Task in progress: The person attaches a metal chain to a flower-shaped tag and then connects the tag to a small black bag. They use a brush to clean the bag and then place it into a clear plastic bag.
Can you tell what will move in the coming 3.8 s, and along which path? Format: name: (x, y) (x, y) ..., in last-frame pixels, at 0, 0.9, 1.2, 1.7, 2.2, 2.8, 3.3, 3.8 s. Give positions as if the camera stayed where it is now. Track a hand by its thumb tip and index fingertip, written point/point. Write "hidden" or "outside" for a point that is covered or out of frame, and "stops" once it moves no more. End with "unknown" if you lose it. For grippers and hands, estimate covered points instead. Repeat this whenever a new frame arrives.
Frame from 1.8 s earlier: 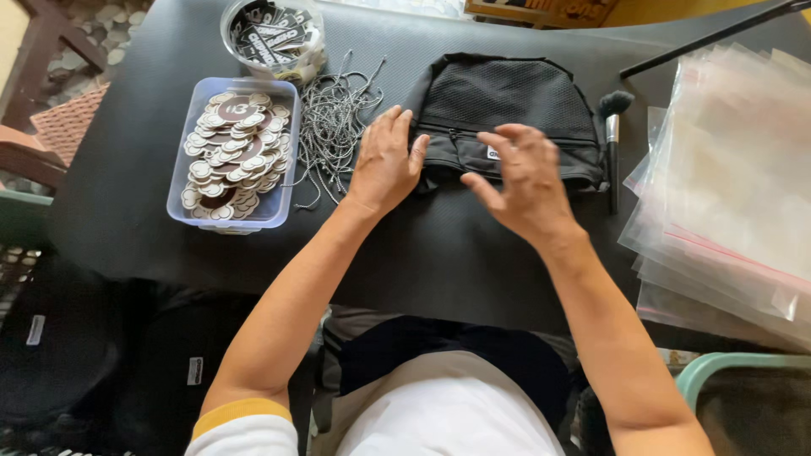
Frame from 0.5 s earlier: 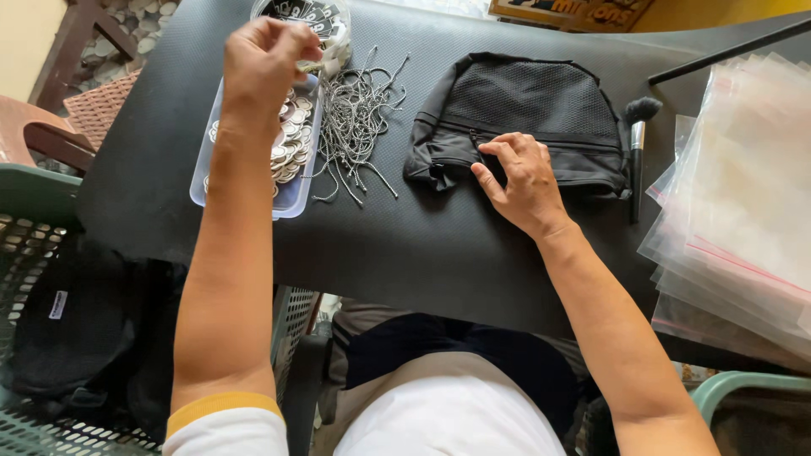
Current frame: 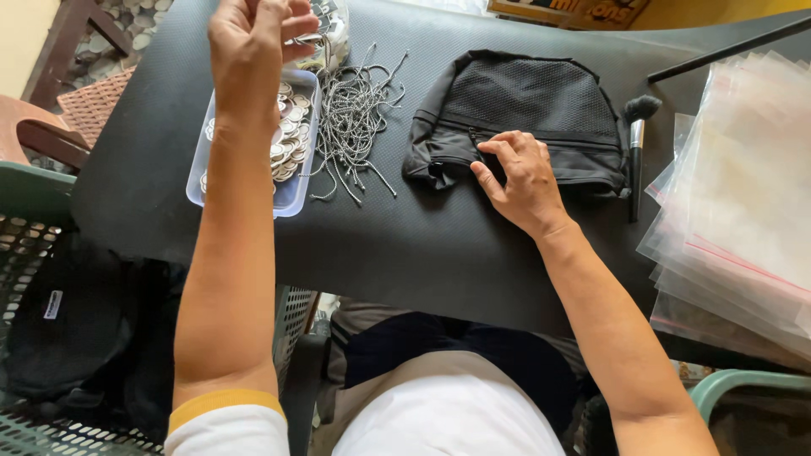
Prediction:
thin gray tag string: hidden hidden (470, 148) (472, 134) (441, 155) stops
left hand: outside/(295, 1) (472, 103)/(470, 108) (483, 126)/(480, 129) (476, 131)/(475, 127) (435, 159)/(431, 154) (436, 164)/(430, 156) (440, 168)/(436, 155) (441, 169)/(438, 154)
right hand: (474, 166)/(481, 148) (493, 119)/(495, 78) (477, 127)/(480, 116) (476, 139)/(475, 121) (458, 157)/(452, 154) (440, 159)/(441, 159) (442, 157)/(448, 154) (445, 160)/(452, 156)

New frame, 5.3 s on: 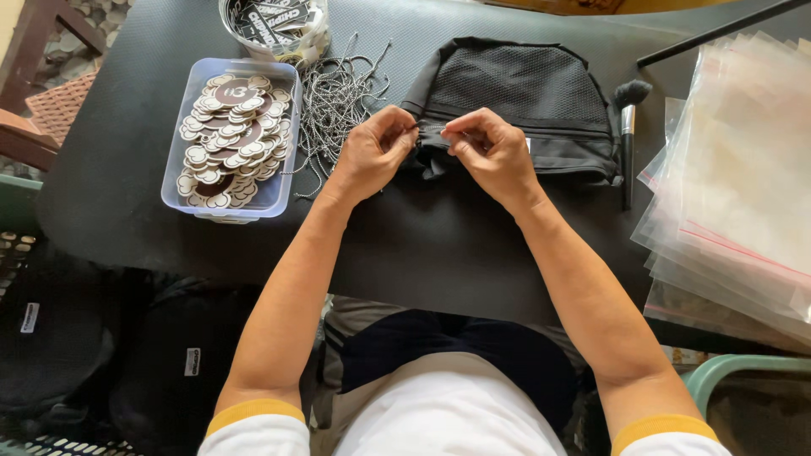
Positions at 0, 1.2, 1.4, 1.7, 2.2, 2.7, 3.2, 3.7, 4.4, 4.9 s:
left hand: (415, 134)/(418, 129) (414, 135)/(418, 131) (414, 137)/(418, 131) (412, 135)/(415, 128) (413, 136)/(418, 130) (412, 137)/(416, 128) (414, 138)/(417, 131) (417, 139)/(418, 132) (415, 142)/(417, 135) (418, 152)/(422, 142)
right hand: (449, 135)/(445, 125) (452, 140)/(447, 125) (450, 140)/(443, 130) (444, 137)/(442, 130) (435, 139)/(435, 137) (435, 146)/(434, 141) (435, 139)/(434, 138) (431, 139)/(431, 139) (430, 143)/(435, 140) (430, 146)/(427, 138)

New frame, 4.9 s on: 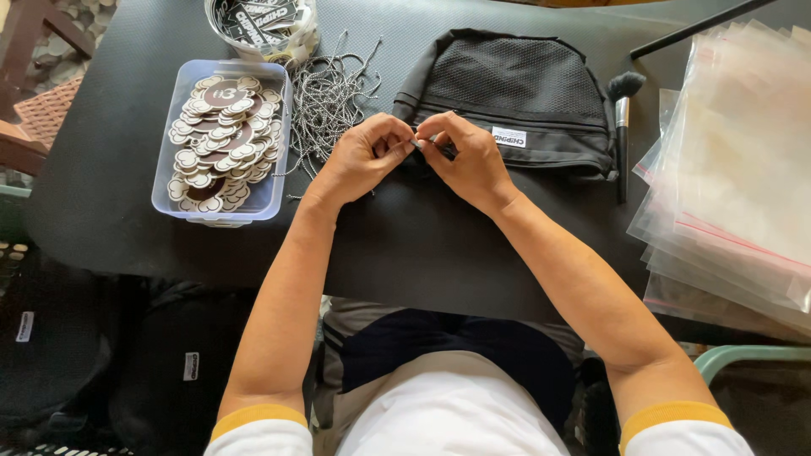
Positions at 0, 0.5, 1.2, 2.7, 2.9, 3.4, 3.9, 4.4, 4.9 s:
thin gray tag string: (416, 142) (408, 155) (421, 147) (435, 137) (434, 133) (433, 132) (427, 145) stops
brown and white flower-shaped tag: hidden hidden hidden hidden hidden hidden hidden (237, 101) (242, 18)
left hand: (411, 150)/(415, 141) (404, 141)/(407, 120) (415, 141)/(413, 135) (424, 113)/(425, 101) (428, 109)/(423, 97) (432, 115)/(425, 108) (363, 84)/(342, 71) (250, 102)/(238, 102) (217, 26)/(212, 10)
right hand: (423, 144)/(420, 136) (423, 146)/(419, 134) (421, 148)/(413, 129) (455, 128)/(449, 116) (449, 127)/(454, 109) (445, 135)/(448, 124) (443, 133)/(445, 130) stops

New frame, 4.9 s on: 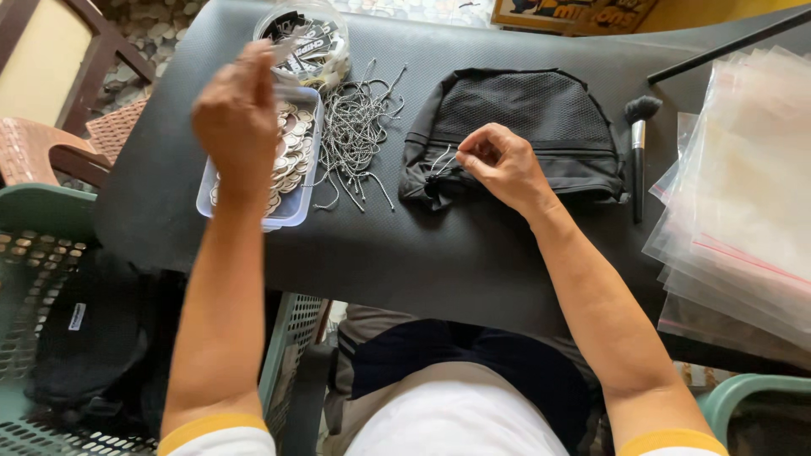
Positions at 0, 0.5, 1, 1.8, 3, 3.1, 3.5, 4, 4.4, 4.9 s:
brown and white flower-shaped tag: (284, 51) (461, 108) (460, 122) (466, 131) stops
left hand: (262, 57)/(260, 44) (450, 102)/(451, 98) (444, 119)/(448, 113) (455, 134)/(460, 131) (459, 139)/(461, 138) (459, 139)/(460, 138) (458, 141)/(460, 138) (460, 143)/(465, 142) (459, 145)/(464, 141) (457, 136)/(458, 132)
right hand: (457, 156)/(463, 154) (468, 152)/(462, 137) (461, 151)/(467, 137) (462, 143)/(465, 142) (464, 143)/(465, 139) (466, 144)/(467, 140) (467, 144)/(467, 142) (467, 145)/(469, 144) (466, 145)/(468, 142) (468, 146)/(472, 137)

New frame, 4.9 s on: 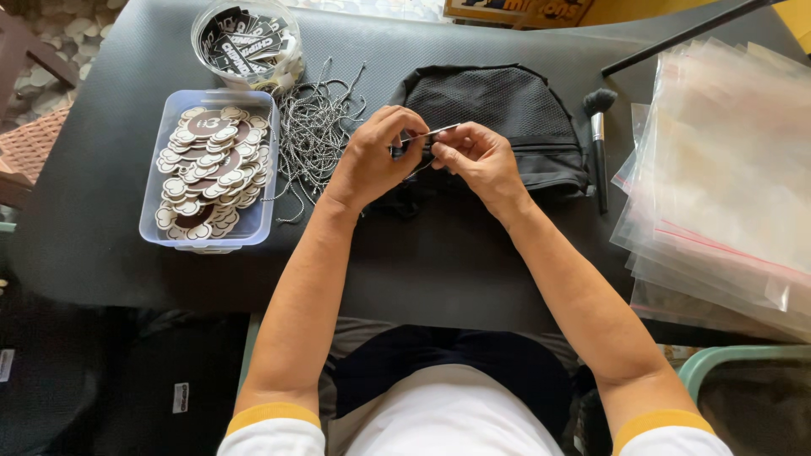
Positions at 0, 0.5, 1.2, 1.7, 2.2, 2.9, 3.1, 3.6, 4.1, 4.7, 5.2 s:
thin gray tag string: (419, 168) (423, 165) (425, 164) (426, 159) (426, 157) (428, 157) (428, 157) (430, 151) (429, 151) (414, 172) (407, 177)
left hand: (423, 138)/(424, 133) (422, 135)/(422, 132) (424, 140)/(425, 136) (425, 141)/(426, 139) (426, 144)/(427, 140) (426, 145)/(427, 142) (426, 145)/(428, 143) (429, 154)/(427, 147) (431, 150)/(428, 148) (422, 142)/(420, 143) (391, 128)/(393, 130)
right hand: (434, 147)/(437, 137) (438, 143)/(445, 128) (439, 139)/(461, 140) (436, 141)/(459, 142) (437, 142)/(461, 141) (440, 141)/(462, 142) (435, 140)/(458, 132) (432, 145)/(439, 122) (426, 153)/(435, 136) (434, 150)/(432, 141) (428, 158)/(432, 155)

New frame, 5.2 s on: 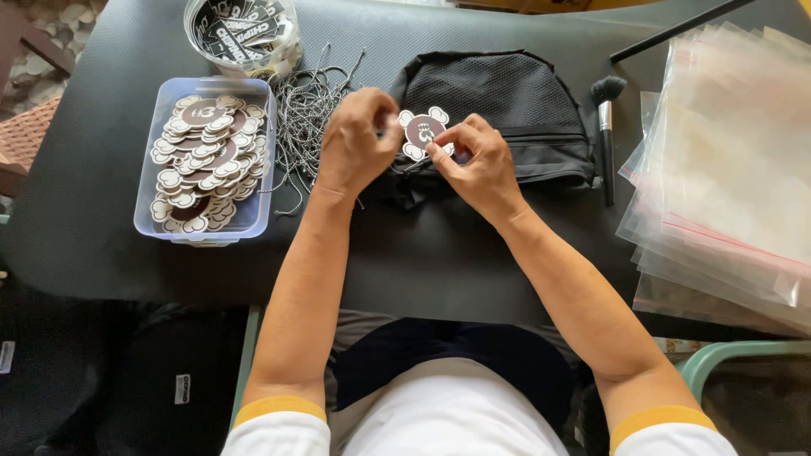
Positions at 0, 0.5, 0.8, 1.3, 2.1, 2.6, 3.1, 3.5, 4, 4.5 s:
thin gray tag string: (408, 167) (409, 167) (408, 168) (408, 166) (400, 169) (413, 151) (412, 146) (418, 139) (417, 147) (418, 147)
brown and white flower-shaped tag: (423, 133) (426, 131) (424, 130) (423, 131) (420, 132) (420, 149) (421, 156) stops
left hand: (392, 116)/(393, 119) (401, 152)/(380, 144) (396, 147)/(383, 146) (397, 157)/(376, 160) (372, 168)/(364, 168) (405, 154)/(408, 146) (416, 132)/(410, 106) (419, 132)/(412, 114) (427, 127)/(429, 124) (423, 127)/(422, 124)
right hand: (429, 148)/(434, 144) (431, 143)/(434, 141) (431, 142)/(435, 139) (431, 141)/(434, 140) (431, 142)/(434, 138) (424, 146)/(425, 138) (417, 137)/(418, 127) (421, 143)/(425, 130) (418, 147)/(423, 135) (427, 137)/(432, 126)

